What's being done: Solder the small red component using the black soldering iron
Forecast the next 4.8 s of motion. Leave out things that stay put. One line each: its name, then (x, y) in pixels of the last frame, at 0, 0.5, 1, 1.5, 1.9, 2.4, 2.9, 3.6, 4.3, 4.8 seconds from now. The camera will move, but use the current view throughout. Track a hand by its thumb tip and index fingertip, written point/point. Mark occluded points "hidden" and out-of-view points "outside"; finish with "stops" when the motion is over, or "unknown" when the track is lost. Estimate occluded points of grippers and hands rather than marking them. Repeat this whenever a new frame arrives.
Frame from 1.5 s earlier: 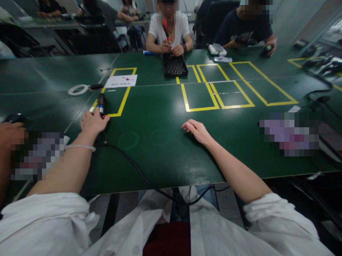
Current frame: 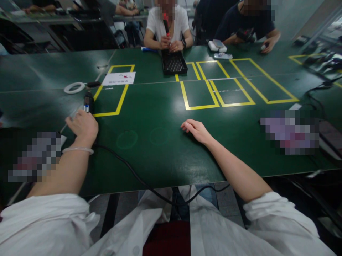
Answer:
left hand: (90, 115)/(83, 114) (116, 104)/(118, 104) (180, 130)/(182, 121) (176, 125)/(177, 131) (179, 132)/(177, 132) (179, 134)/(177, 130) (177, 132)/(176, 129) (176, 130)/(177, 132) (177, 129)/(176, 134) (176, 127)/(176, 135)
right hand: (185, 123)/(182, 129) (184, 124)/(182, 129) (178, 137)/(178, 131) (179, 133)/(179, 129) stops

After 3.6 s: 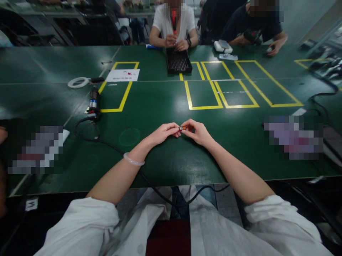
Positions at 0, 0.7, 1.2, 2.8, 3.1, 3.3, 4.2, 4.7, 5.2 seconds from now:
black corded soldering iron: (94, 104) (94, 104) (94, 104) (93, 103) (98, 104) (116, 106) (178, 116) stops
left hand: (180, 129)/(181, 132) (181, 129)/(180, 133) (180, 127)/(180, 134) (102, 119)/(93, 115) (110, 119)/(100, 116) (127, 120)/(115, 116) (180, 136)/(175, 124) (180, 136)/(175, 124) (183, 131)/(175, 120)

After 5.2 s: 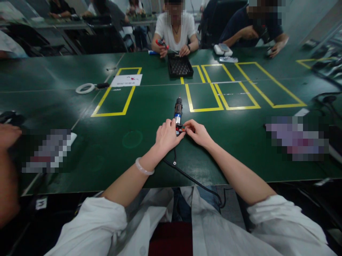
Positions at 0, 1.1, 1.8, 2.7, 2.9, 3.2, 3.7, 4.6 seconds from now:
black corded soldering iron: (177, 118) (105, 108) (94, 109) stops
left hand: (184, 133)/(176, 123) (115, 117)/(102, 113) (102, 120)/(88, 117) (100, 121)/(89, 117) (101, 121)/(92, 118) (95, 114)/(89, 114) (177, 120)/(181, 117) (183, 130)/(181, 128)

